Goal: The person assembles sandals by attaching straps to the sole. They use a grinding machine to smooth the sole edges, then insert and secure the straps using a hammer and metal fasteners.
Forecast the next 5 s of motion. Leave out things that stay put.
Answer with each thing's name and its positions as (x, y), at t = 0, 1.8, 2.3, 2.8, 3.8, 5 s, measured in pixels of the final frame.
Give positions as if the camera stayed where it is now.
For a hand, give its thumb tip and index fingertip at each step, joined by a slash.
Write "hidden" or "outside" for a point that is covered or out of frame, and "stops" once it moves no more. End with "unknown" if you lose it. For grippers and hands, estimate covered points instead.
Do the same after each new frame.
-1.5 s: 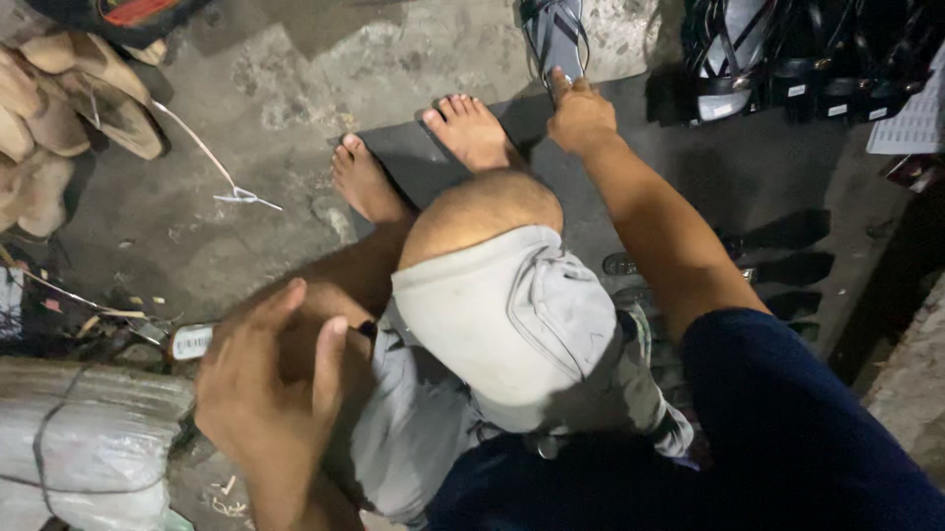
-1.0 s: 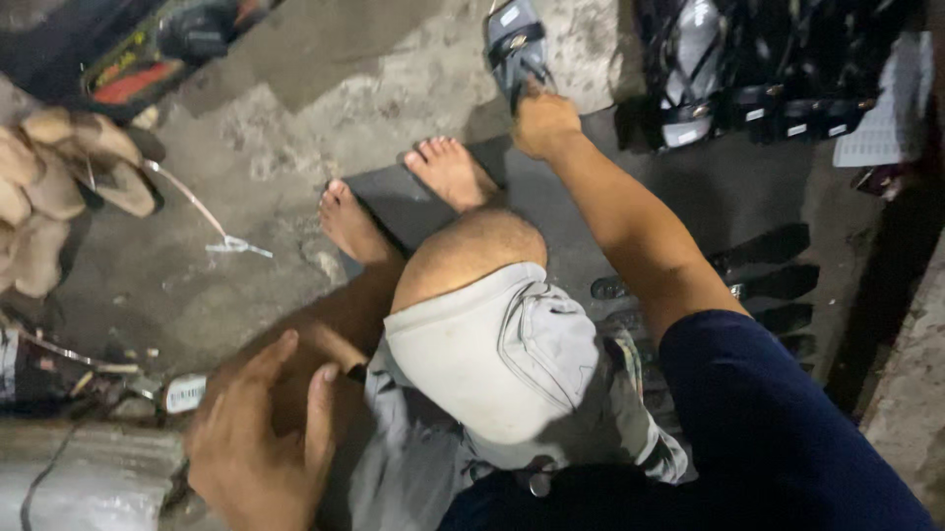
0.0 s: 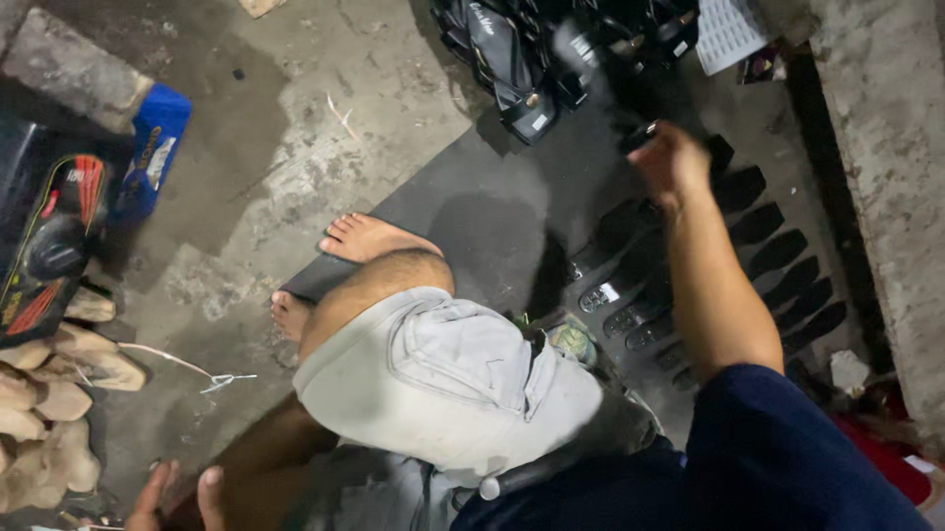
black rubber outsole: hidden (658, 231) (675, 272) (719, 281) (616, 131) outside
black rubber outsole: hidden (722, 306) (722, 306) (731, 287) (625, 144) outside
right hand: (658, 101)/(651, 117) (619, 238)/(668, 267) (648, 265)/(688, 297) (696, 254)/(720, 301) (596, 167)/(596, 158) outside

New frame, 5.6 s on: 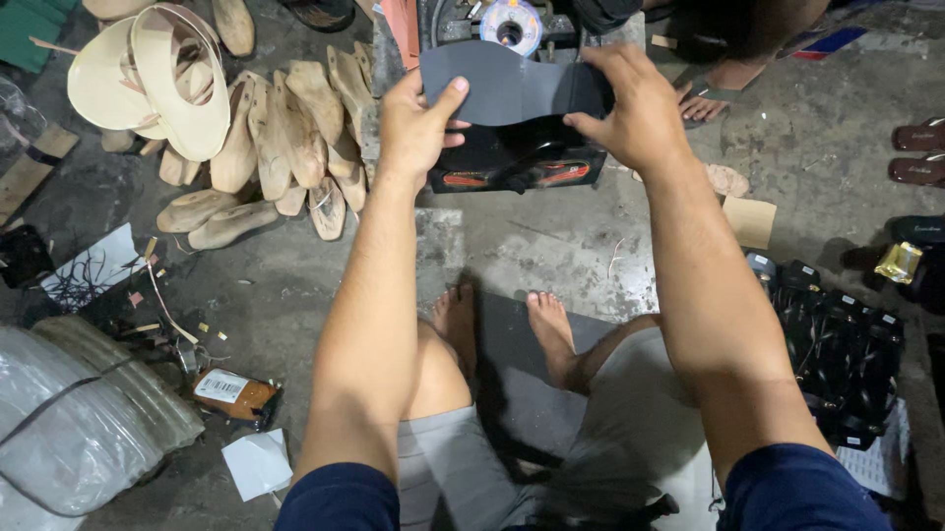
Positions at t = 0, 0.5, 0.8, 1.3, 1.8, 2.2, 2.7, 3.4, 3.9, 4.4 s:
black rubber outsole: (514, 84) (523, 49) (525, 54) (549, 117) (491, 49) (490, 42) (485, 53) (621, 362) (570, 235) (570, 235)
left hand: (461, 81)/(453, 74) (460, 104)/(438, 85) (462, 113)/(442, 92) (494, 164)/(476, 130) (465, 105)/(445, 89) (460, 101)/(440, 82) (458, 106)/(442, 91) (576, 299)/(571, 301) outside (684, 381)/(772, 362)
right hand: (572, 120)/(587, 50) (542, 89)/(579, 37) (544, 94)/(579, 46) (592, 144)/(599, 78) (596, 85)/(630, 28) (595, 80)/(621, 25) (650, 63)/(685, 3) outside outside (810, 322)/(797, 320)

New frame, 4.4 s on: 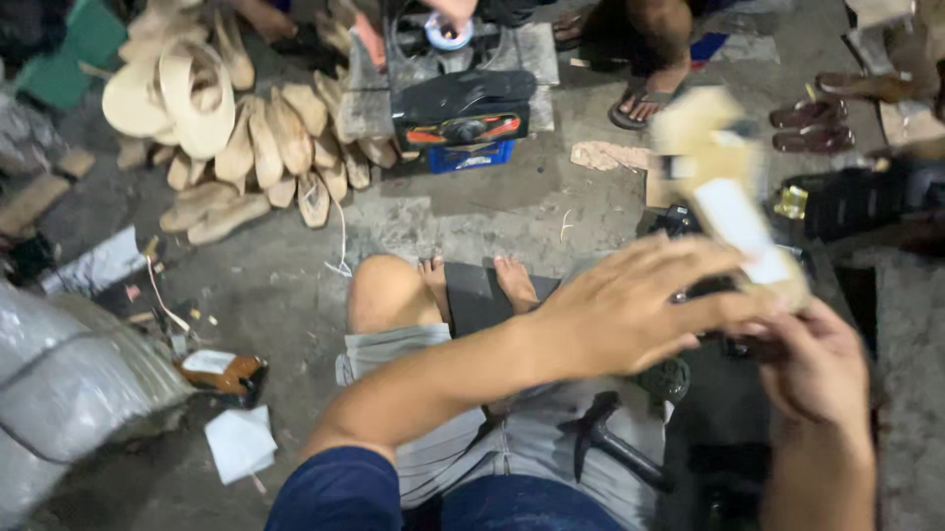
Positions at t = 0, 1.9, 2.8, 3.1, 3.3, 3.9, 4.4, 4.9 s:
black strapped sandal upper with tan underside: (731, 207) hidden (527, 210) (540, 303) (539, 316) (543, 317) (526, 288) (514, 293)
left hand: (696, 343)/(775, 308) (561, 160)/(538, 145) (507, 143)/(505, 111) (558, 238)/(557, 211) (559, 265)/(559, 237) (537, 262)/(531, 268) (505, 278)/(498, 290) (486, 240)/(489, 235)

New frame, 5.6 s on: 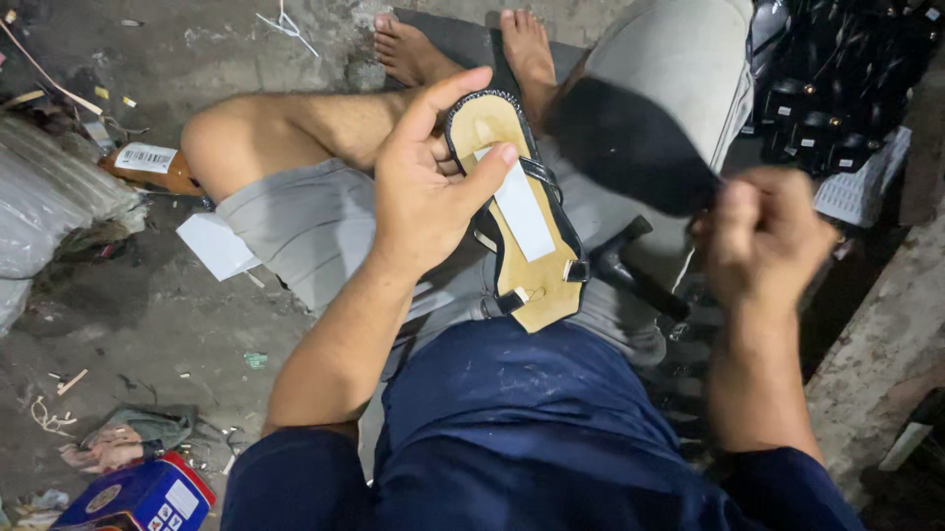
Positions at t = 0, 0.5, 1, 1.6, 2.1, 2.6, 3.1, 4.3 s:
black rubber outsole: (642, 148) (801, 217) (625, 275) (578, 293) (576, 300) (561, 247) (672, 199) (525, 246)
black strapped sandal upper with tan underside: (517, 211) (527, 215) (546, 232) (551, 272) (552, 285) (548, 247) (628, 172) (595, 208)
left hand: (512, 149)/(487, 70) (507, 170)/(492, 95) (488, 180)/(529, 123) (529, 204)/(580, 148) (561, 221)/(572, 159) (491, 161)/(489, 113) (534, 303)/(516, 219) (574, 281)/(543, 246)
right hand: (747, 178)/(744, 184) (728, 243)/(750, 191) (612, 238)/(612, 198) (615, 236)/(625, 195) (603, 250)/(621, 195) (617, 307)/(624, 267) (718, 177)/(739, 169) (660, 188)/(677, 178)

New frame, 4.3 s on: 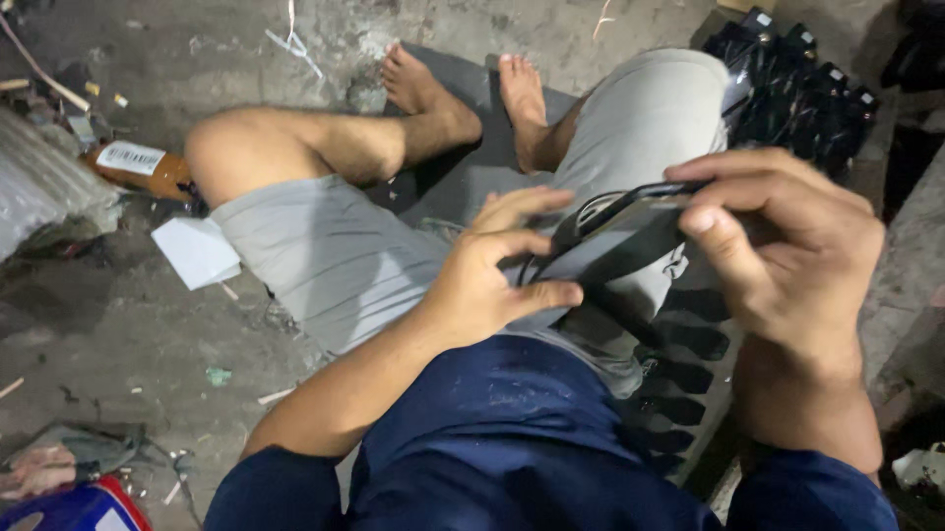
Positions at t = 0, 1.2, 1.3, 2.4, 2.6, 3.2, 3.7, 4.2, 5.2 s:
black rubber outsole: (613, 248) (596, 269) (598, 270) (545, 173) (534, 183) (542, 189) (558, 198) (583, 217) (655, 314)
black strapped sandal upper with tan underside: (608, 218) (600, 238) (602, 238) (549, 197) (536, 205) (542, 209) (556, 214) (583, 232) (653, 338)
left hand: (582, 290)/(551, 253) (564, 262)/(577, 227) (567, 270)/(581, 235) (563, 248)/(567, 195) (598, 229)/(612, 187) (607, 226)/(611, 206) (618, 240)/(618, 219) (627, 259)/(628, 233) (660, 415)/(665, 370)
right hand: (678, 201)/(693, 193) (663, 244)/(665, 237) (664, 246)/(669, 238) (610, 225)/(627, 185) (604, 233)/(622, 191) (619, 225)/(624, 203) (651, 235)/(648, 215) (691, 235)/(679, 215) (730, 392)/(739, 344)

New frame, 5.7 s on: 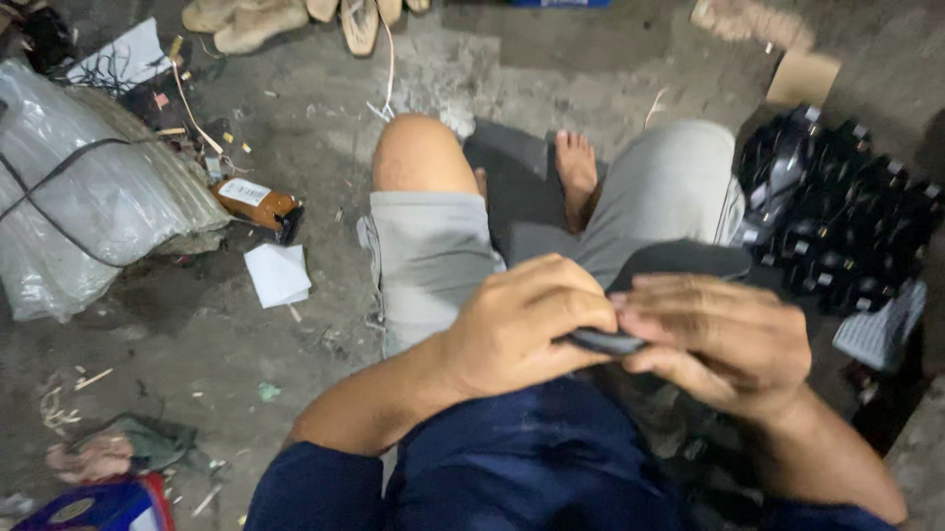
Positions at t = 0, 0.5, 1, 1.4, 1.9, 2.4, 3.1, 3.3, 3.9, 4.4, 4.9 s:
black rubber outsole: (650, 288) (656, 255) (642, 256) (649, 254) (648, 212) (564, 230) (555, 259) (553, 266) (561, 284) (551, 292) (558, 294)
black strapped sandal upper with tan underside: (642, 307) (653, 270) (637, 272) (644, 270) (645, 200) (563, 221) (552, 250) (550, 258) (556, 277) (547, 284) (558, 286)
left hand: (614, 355)/(609, 319) (601, 337)/(589, 292) (602, 329)/(590, 305) (588, 333)/(583, 302) (534, 276)/(533, 251) (575, 283)/(581, 279) (559, 269)/(562, 250) (557, 269)/(563, 254) (522, 279)/(536, 226) (540, 239)/(548, 230) (538, 290)/(549, 266)
right hand: (627, 364)/(636, 312) (610, 329)/(614, 291) (599, 322)/(610, 305) (585, 341)/(603, 301) (608, 315)/(604, 285) (593, 292)/(585, 268) (566, 309)/(559, 288) (564, 309)/(556, 289) (573, 331)/(564, 321) (582, 321)/(568, 323) (593, 302)/(578, 290)

